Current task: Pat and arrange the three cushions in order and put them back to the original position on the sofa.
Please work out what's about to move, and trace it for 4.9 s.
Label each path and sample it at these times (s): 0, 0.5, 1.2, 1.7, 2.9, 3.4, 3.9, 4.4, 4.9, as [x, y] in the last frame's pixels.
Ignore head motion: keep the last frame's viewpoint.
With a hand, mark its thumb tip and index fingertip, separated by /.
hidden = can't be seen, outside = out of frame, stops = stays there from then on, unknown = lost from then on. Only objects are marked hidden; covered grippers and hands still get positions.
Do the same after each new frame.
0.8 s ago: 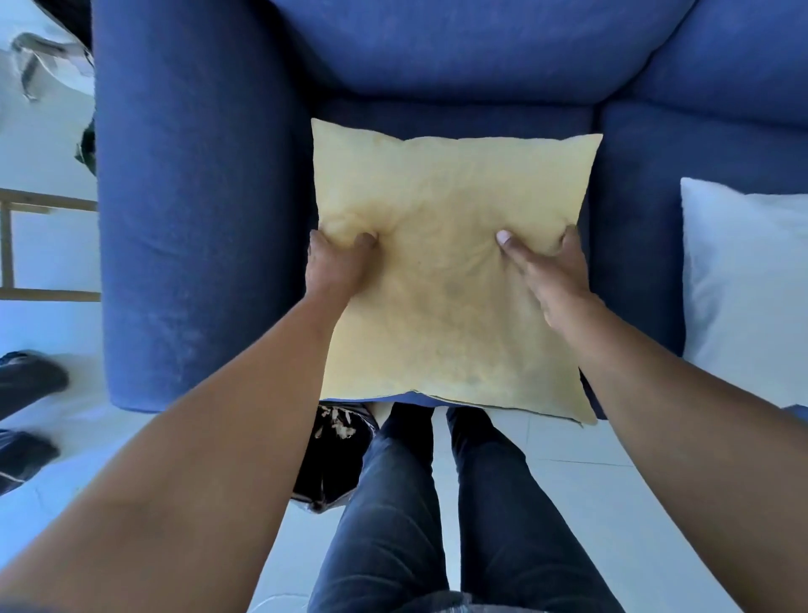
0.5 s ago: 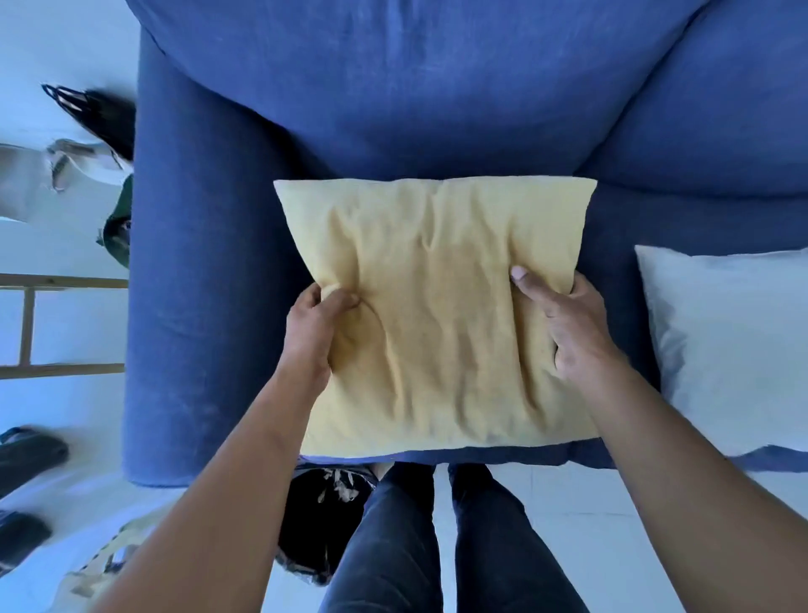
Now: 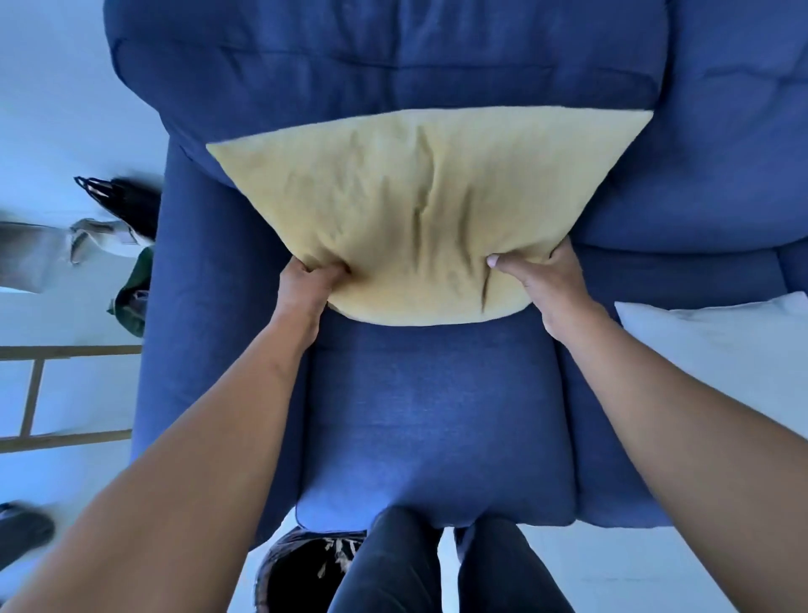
yellow cushion: [429, 215] [425, 246] [418, 246] stops
left hand: [347, 279]/[339, 256] [351, 287]/[341, 267] [376, 340]/[342, 277] [472, 413]/[424, 314] outside outside outside outside [795, 390]/[743, 352]
right hand: [488, 263]/[519, 230] [483, 277]/[508, 258] [522, 324]/[553, 273] [653, 432]/[701, 336] outside outside outside outside outside

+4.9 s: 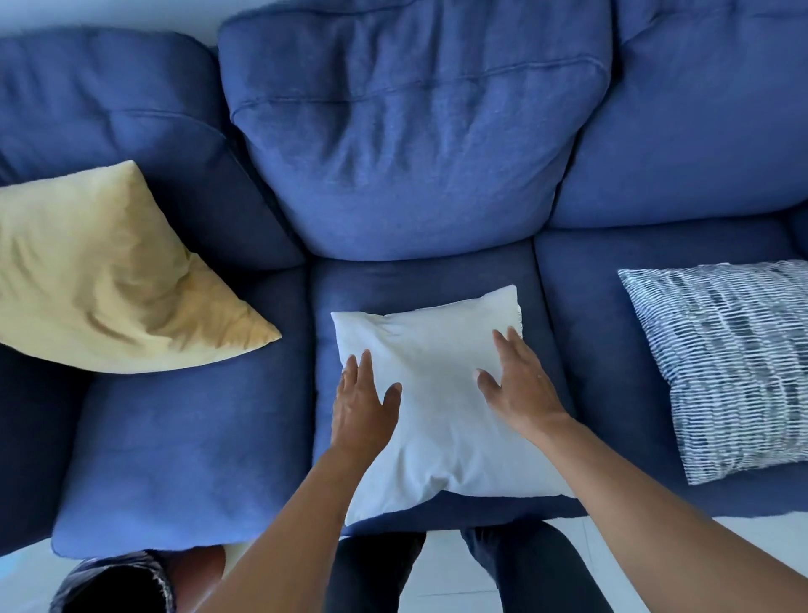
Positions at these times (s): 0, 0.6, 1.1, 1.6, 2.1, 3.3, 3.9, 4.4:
white cushion: [442, 402] [441, 390] [437, 329] [423, 247] [417, 229] [409, 236] stops
left hand: [394, 384]/[361, 350] [391, 370]/[368, 358] [345, 327]/[314, 308] [320, 271]/[295, 253] [338, 234]/[331, 231] [488, 295]/[450, 232] outside outside
right hand: [479, 370]/[498, 330] [467, 353]/[492, 328] [548, 288]/[573, 257] [546, 213]/[566, 193] [499, 194]/[510, 190] [623, 299]/[659, 247] outside outside

